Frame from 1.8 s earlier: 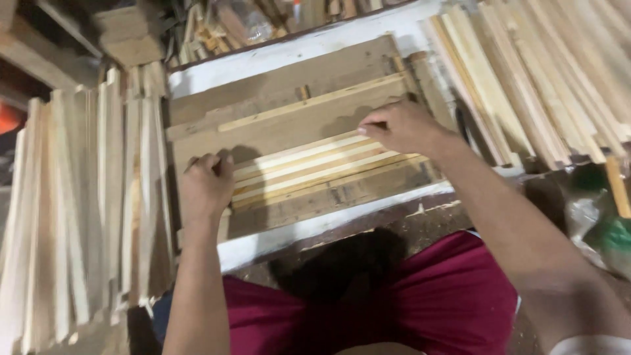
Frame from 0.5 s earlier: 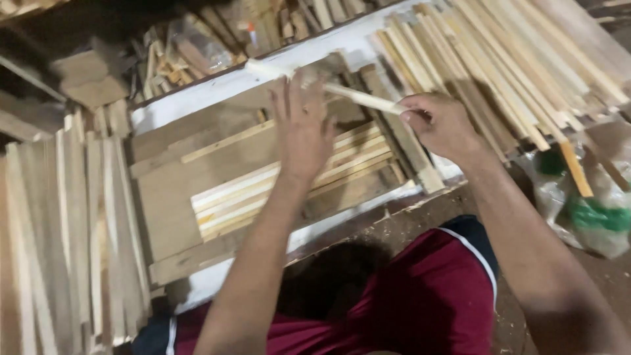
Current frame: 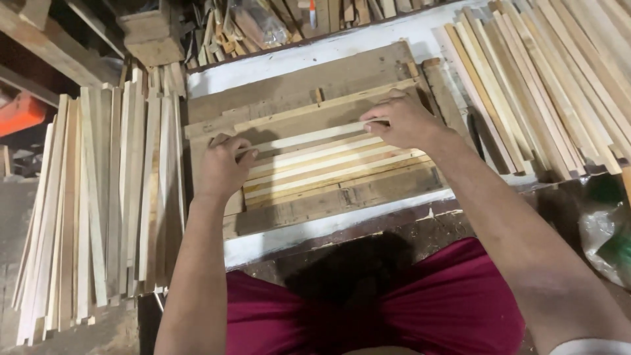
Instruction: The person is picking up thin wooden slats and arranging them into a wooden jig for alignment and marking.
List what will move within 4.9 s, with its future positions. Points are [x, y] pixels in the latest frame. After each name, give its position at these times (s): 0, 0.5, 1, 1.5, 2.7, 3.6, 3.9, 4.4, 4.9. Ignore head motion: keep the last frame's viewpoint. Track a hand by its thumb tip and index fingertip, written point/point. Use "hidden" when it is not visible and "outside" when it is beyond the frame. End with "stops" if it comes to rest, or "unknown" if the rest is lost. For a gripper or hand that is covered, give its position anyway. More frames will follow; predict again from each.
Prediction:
pale cream wooden slat: [320, 135] [353, 138] [336, 143] stops
tan wooden slat: hidden hidden [518, 82] [492, 64] [346, 136] [328, 139] stops
light yellow wooden slat: hidden hidden hidden hidden hidden [499, 80] [386, 95] [307, 127] [323, 137]
left hand: [253, 154]/[249, 146] [284, 157]/[279, 153] [427, 146]/[417, 125] [410, 128]/[406, 102] [278, 157]/[269, 150] [437, 151]/[429, 124] [331, 79]/[319, 71] [216, 140]/[218, 158] [238, 152]/[234, 152]
right hand: [368, 129]/[368, 121] [417, 114]/[417, 107] [526, 140]/[535, 141] [527, 126]/[526, 118] [420, 107]/[419, 101] [505, 125]/[508, 123] [467, 132]/[462, 115] [371, 116]/[368, 108] [382, 117]/[382, 113]

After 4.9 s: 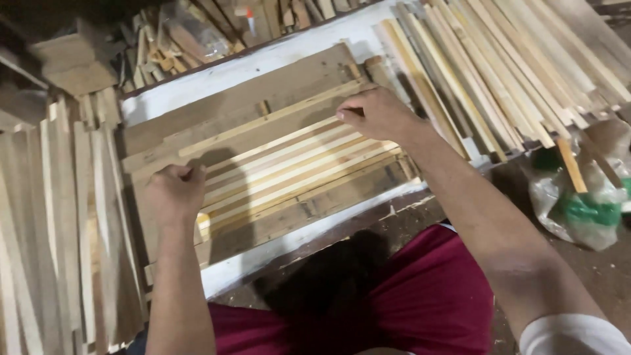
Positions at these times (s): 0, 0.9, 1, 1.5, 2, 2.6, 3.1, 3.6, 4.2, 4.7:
whitish wooden slat: hidden [411, 43] [369, 62] [266, 124] [297, 130] [285, 132] stops
orange-tan wooden slat: [418, 83] [418, 83] [418, 83] [418, 83] [418, 83] [418, 83] [439, 87] [319, 97] [270, 124] [277, 129]
left hand: [197, 171]/[192, 172] [359, 121]/[342, 98] [341, 104]/[311, 87] [182, 149]/[176, 150] [220, 157]/[211, 156] [384, 129]/[372, 111] [386, 129]/[374, 110] [275, 114]/[242, 78] [200, 159]/[194, 151] [201, 163]/[199, 161]
right hand: [339, 118]/[340, 113] [456, 102]/[455, 100] [438, 107]/[439, 95] [326, 114]/[323, 106] [360, 103]/[359, 100] [442, 122]/[450, 124] [438, 119]/[445, 122] [385, 108]/[376, 94] [318, 108]/[317, 104] [323, 105]/[332, 112]

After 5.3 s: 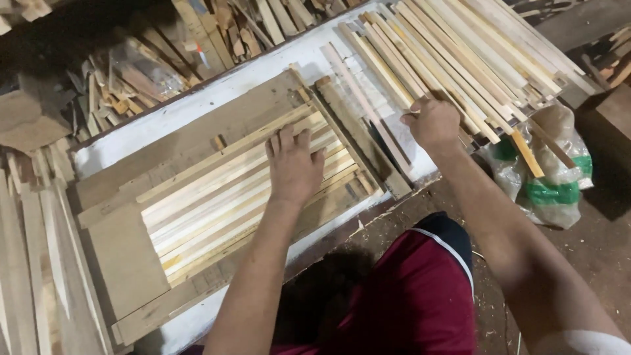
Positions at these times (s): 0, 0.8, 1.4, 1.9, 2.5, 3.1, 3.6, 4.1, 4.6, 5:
gray-brown wooden slat: [385, 79] [305, 78] [217, 162] [239, 155] [226, 153] [226, 153] hidden hidden hidden hidden
pale cream wooden slat: hidden hidden hidden hidden [394, 85] [401, 76] [189, 143] [193, 158] [206, 163] [211, 163]
left hand: [323, 153]/[307, 133] [277, 142]/[259, 122] [137, 197]/[135, 203] [173, 191]/[158, 200] [311, 131]/[294, 125] [312, 130]/[296, 123] [122, 155]/[118, 147] [130, 176]/[130, 178] [125, 203]/[129, 212] [121, 207]/[130, 216]
right hand: [406, 121]/[414, 115] [377, 131]/[369, 116] [271, 133]/[272, 133] [311, 116]/[308, 111] [411, 115]/[420, 115] [417, 101]/[423, 99] [254, 127]/[249, 120] [243, 142]/[242, 134] [245, 142]/[243, 136] [252, 142]/[248, 140]

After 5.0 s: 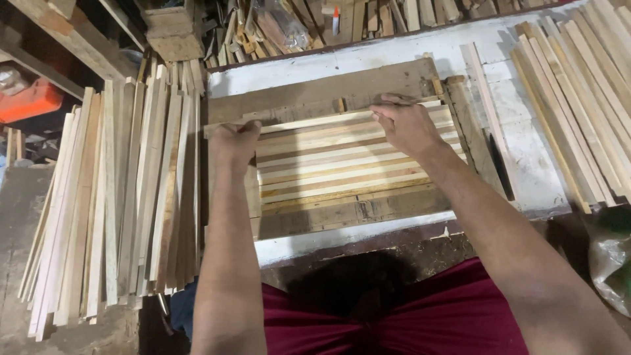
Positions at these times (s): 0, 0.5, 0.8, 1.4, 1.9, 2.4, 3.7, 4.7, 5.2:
pale cream wooden slat: [341, 117] [345, 117] [350, 113] [354, 110] stops
flat wooden straightedge: [476, 141] [476, 141] [476, 141] [476, 141] [476, 141] [476, 141] [343, 160] [339, 155] [342, 154]
black pen: [501, 166] [501, 166] [501, 166] [500, 164] [500, 162] [505, 143] [415, 160] [382, 254] [424, 178]
left hand: [248, 128]/[252, 138] [255, 127]/[253, 134] [263, 123]/[256, 129] [301, 129]/[271, 121] [337, 126]/[307, 113] [334, 128]/[311, 112] [338, 126]/[326, 105] [339, 125]/[325, 99] [339, 126]/[324, 98]
right hand: [379, 113]/[373, 110] [380, 113]/[374, 111] [370, 128]/[373, 104] [463, 108]/[461, 104] [499, 154]/[503, 149] [498, 149]/[508, 154] [416, 167]/[412, 142] [363, 235]/[360, 257] [395, 167]/[396, 155]

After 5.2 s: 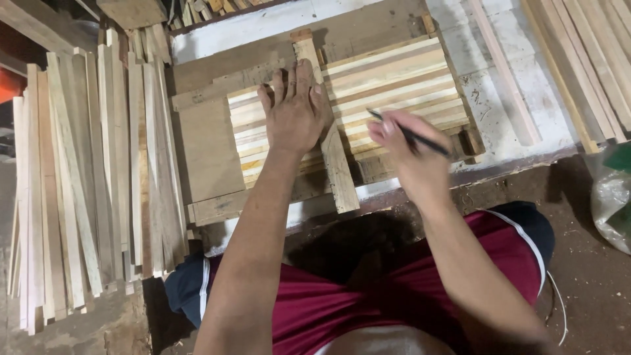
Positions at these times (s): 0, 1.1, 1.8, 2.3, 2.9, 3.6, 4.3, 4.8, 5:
flat wooden straightedge: [327, 123] [330, 122] [330, 123] [331, 121] [422, 101] [437, 91] [437, 90] [441, 90] [442, 89]
black pen: [409, 133] [356, 147] [339, 87] [416, 172] [551, 156] outside outside outside outside
left hand: [317, 91]/[299, 63] [319, 90]/[300, 63] [320, 91]/[303, 65] [320, 90]/[301, 64] [424, 65]/[407, 41] [437, 56]/[419, 33] [431, 55]/[417, 29] [440, 54]/[421, 32] [438, 53]/[422, 28]
right hand: [380, 128]/[380, 114] [347, 136]/[342, 141] [335, 88]/[333, 88] [384, 163]/[391, 201] [450, 165]/[444, 189] [522, 155]/[494, 158] [469, 39]/[454, 66] [510, 85]/[494, 118] [481, 21]/[465, 50]

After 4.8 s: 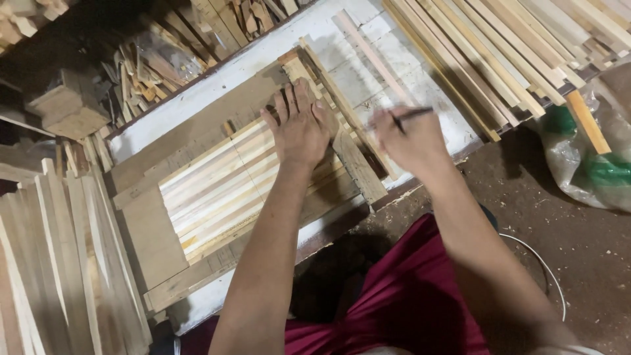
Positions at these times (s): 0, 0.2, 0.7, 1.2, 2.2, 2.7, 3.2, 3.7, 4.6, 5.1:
flat wooden straightedge: [334, 128] [333, 128] [336, 125] [316, 106] [343, 124] stops
black pen: [402, 117] [349, 72] [400, 145] [339, 140] [312, 140] stops
bunch of wooden slats: hidden hidden hidden hidden hidden [235, 163] [232, 172] [164, 234] [185, 261] [186, 267]
left hand: [314, 102]/[297, 84] [312, 101]/[296, 82] [316, 101]/[299, 82] [273, 120]/[269, 106] [164, 195]/[163, 209] [147, 195]/[158, 197] [132, 212]/[151, 212] [119, 228]/[154, 218] [138, 257]/[156, 246] [132, 263]/[152, 252]
right hand: [374, 116]/[373, 148] [333, 68]/[332, 93] [382, 134]/[379, 159] [330, 147]/[342, 130] [355, 104]/[341, 89] [213, 189]/[221, 148] [230, 197]/[237, 169] [184, 221]/[181, 209] [222, 213]/[226, 191] [207, 169]/[201, 156]

